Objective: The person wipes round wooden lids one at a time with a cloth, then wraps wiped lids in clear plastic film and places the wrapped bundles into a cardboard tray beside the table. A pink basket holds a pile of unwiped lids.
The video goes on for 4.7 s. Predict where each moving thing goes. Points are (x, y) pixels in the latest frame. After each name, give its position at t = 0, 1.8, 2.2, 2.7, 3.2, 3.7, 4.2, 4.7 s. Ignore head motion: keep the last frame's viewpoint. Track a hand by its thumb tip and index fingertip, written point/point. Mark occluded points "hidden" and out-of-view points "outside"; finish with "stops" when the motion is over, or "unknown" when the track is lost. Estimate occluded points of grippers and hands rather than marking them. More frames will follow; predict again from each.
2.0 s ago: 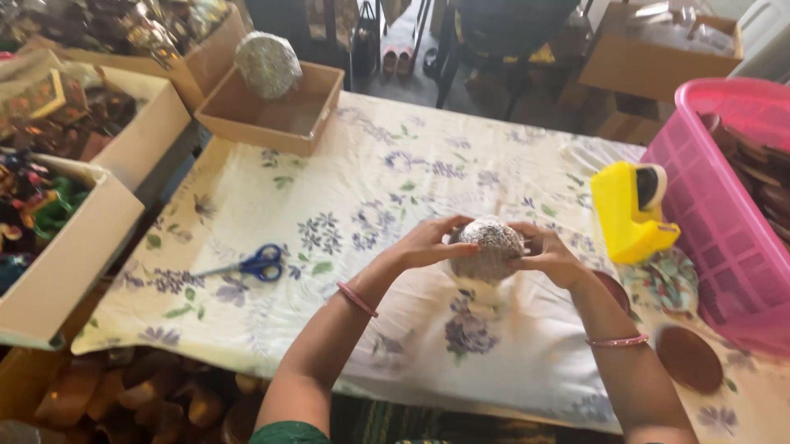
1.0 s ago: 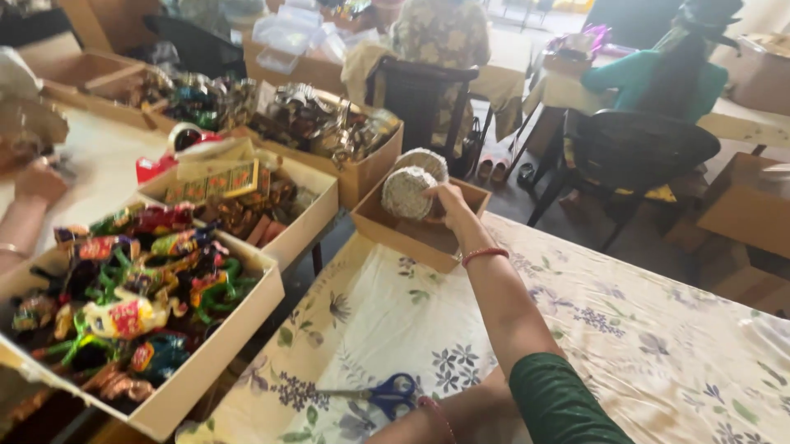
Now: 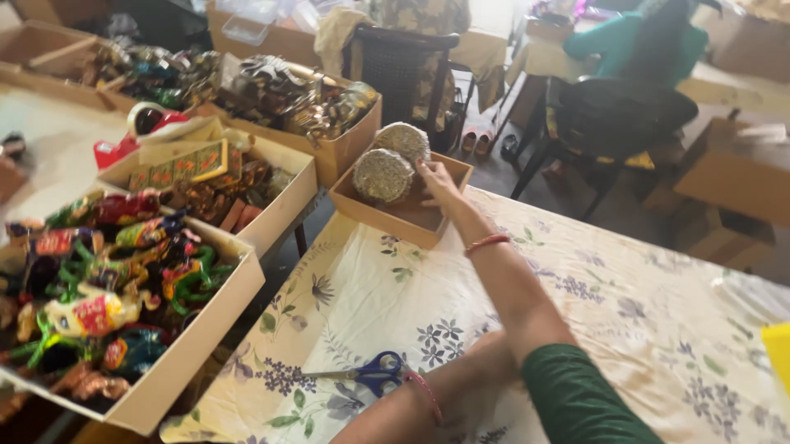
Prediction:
round wooden holder with deep sides: hidden outside outside (604, 344) (602, 367) (590, 354) (592, 341) (605, 360)
pale green patterned cloth: hidden (671, 409) outside outside (726, 428) (707, 420) (702, 443) outside
left hand: (541, 380)/(539, 370) outside outside (578, 312)/(590, 315) (576, 323)/(614, 329) (548, 313)/(585, 320) (534, 313)/(578, 313) (545, 325)/(589, 326)
right hand: (418, 162)/(423, 168) (656, 414)/(655, 394) (645, 438)/(627, 432) outside/(640, 423) (646, 399)/(640, 368) (619, 401)/(640, 363) (609, 427)/(625, 390) (613, 436)/(629, 398)

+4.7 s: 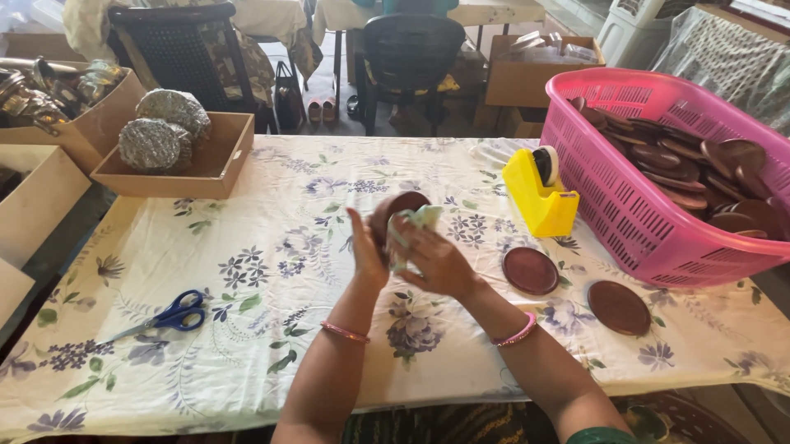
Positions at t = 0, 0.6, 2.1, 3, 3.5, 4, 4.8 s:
round wooden holder with deep sides: (397, 221) (390, 217) (395, 206) (415, 241) (415, 231) (411, 228) (408, 228)
pale green patterned cloth: (411, 231) (415, 220) (423, 204) (443, 208) (432, 213) (420, 239) (416, 210)
left hand: (341, 213)/(383, 203) (335, 212)/(377, 201) (390, 217)/(394, 206) (393, 218)/(401, 221) (418, 225)/(408, 203) (413, 225)/(400, 201) (419, 238)/(400, 199)
right hand: (398, 265)/(394, 231) (400, 253)/(399, 222) (408, 246)/(404, 233) (441, 213)/(440, 218) (423, 237)/(420, 226) (415, 259)/(403, 247) (426, 232)/(411, 212)

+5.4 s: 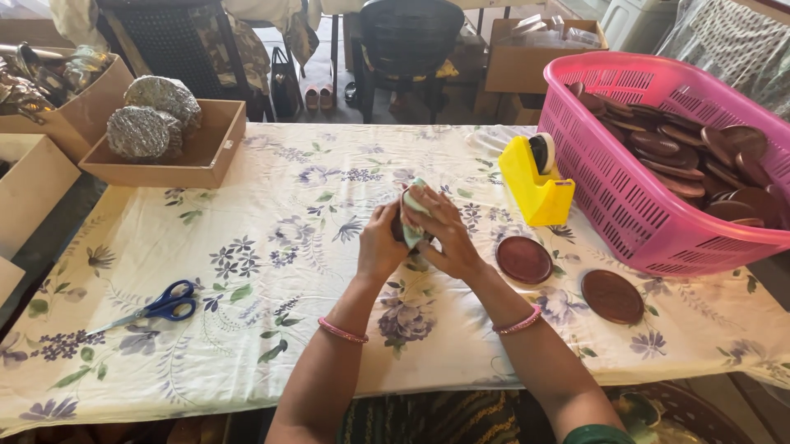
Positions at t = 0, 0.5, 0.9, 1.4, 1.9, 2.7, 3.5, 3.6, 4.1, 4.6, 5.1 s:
pale green patterned cloth: (413, 212) (433, 208) (439, 221) (421, 205) (423, 219) (412, 241) (411, 244) (412, 245) (418, 210) (409, 215) (424, 234)
left hand: (414, 231)/(403, 196) (417, 241)/(415, 195) (427, 246)/(418, 197) (416, 220)/(383, 189) (412, 218)/(398, 193) (409, 215)/(396, 193) (412, 219)/(401, 194) (408, 216)/(396, 192) (414, 232)/(394, 197) (416, 237)/(399, 201) (418, 245)/(412, 207)
right hand: (422, 235)/(406, 212) (433, 217)/(434, 209) (437, 222)/(437, 207) (427, 221)/(435, 192) (410, 239)/(410, 226) (406, 239)/(405, 224) (402, 246)/(413, 231) (414, 237)/(413, 225) (429, 218)/(427, 194) (424, 219)/(410, 201) (429, 225)/(423, 197)

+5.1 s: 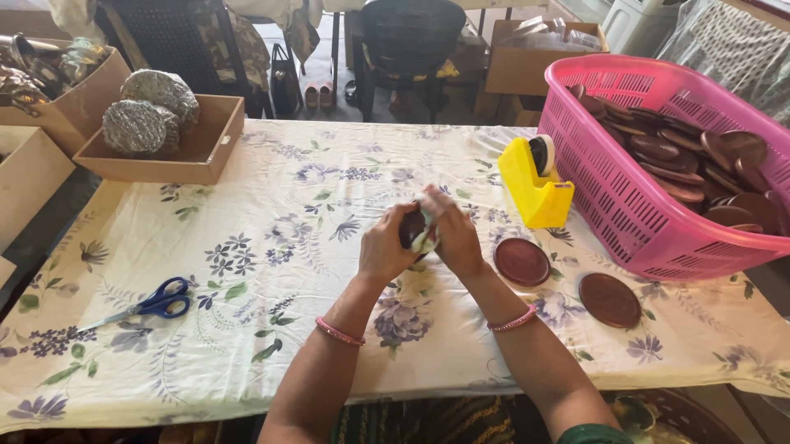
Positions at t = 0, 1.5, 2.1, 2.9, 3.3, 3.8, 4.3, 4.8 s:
round wooden holder with deep sides: (417, 229) (422, 223) (423, 222) (424, 216) (425, 220) (430, 217) (423, 223) (419, 225)
pale green patterned cloth: (426, 232) (439, 220) (442, 225) (447, 212) (449, 215) (447, 215) (429, 229) (430, 216)

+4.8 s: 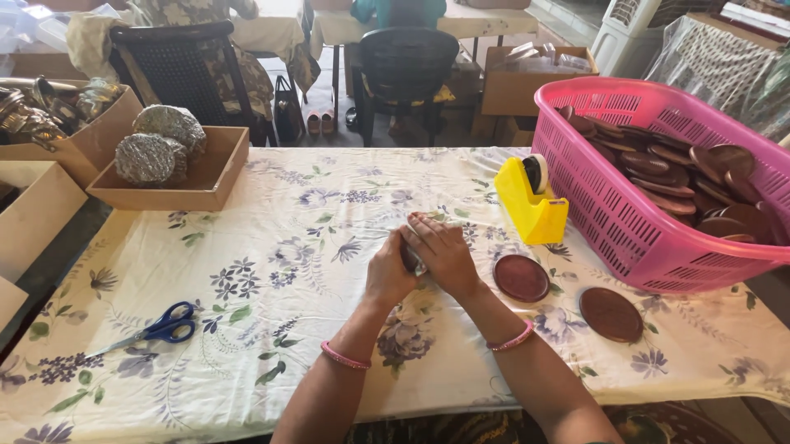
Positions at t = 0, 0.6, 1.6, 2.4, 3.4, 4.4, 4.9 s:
round wooden holder with deep sides: (416, 249) (405, 237) (394, 232) (398, 243) (396, 243) (369, 239) (387, 247)
pale green patterned cloth: (426, 241) (434, 229) (420, 235) (420, 247) (417, 253) (423, 229) (402, 226)
left hand: (429, 266)/(407, 226) (412, 233)/(390, 228) (375, 227)/(396, 215) (376, 226)/(389, 205) (393, 242)/(383, 205) (327, 223)/(359, 216) (358, 230)/(377, 220)
right hand: (422, 243)/(410, 222) (430, 240)/(447, 224) (391, 270)/(400, 238) (391, 271)/(401, 248) (398, 257)/(399, 245) (413, 245)/(421, 234) (399, 256)/(410, 212)

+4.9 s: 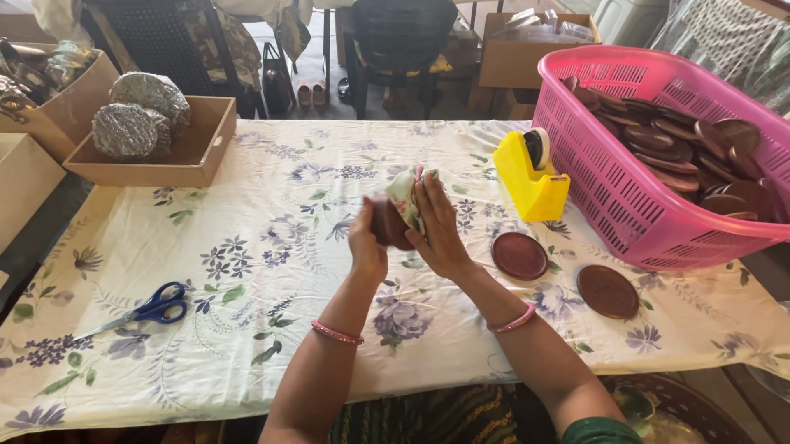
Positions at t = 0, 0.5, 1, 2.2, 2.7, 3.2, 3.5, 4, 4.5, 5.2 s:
round wooden holder with deep sides: (391, 222) (383, 213) (405, 209) (425, 235) (406, 191) (385, 195) (395, 217) (414, 212) (431, 217) (402, 215)
pale green patterned cloth: (407, 200) (403, 199) (409, 184) (408, 209) (419, 237) (388, 209) (409, 197) (424, 203) (422, 203) (418, 203)
left hand: (361, 204)/(381, 193) (349, 200)/(373, 187) (391, 210)/(397, 187) (435, 239)/(429, 233) (424, 221)/(410, 197) (360, 197)/(380, 173) (368, 201)/(389, 183) (419, 218)/(419, 201) (451, 245)/(420, 206) (379, 203)/(413, 200)
right hand: (405, 232)/(416, 186) (399, 242)/(415, 186) (411, 232)/(399, 212) (439, 200)/(422, 192) (441, 209)/(423, 207) (398, 248)/(389, 221) (400, 236)/(399, 200) (426, 214)/(420, 194) (451, 209)/(443, 206) (418, 235)/(423, 191)

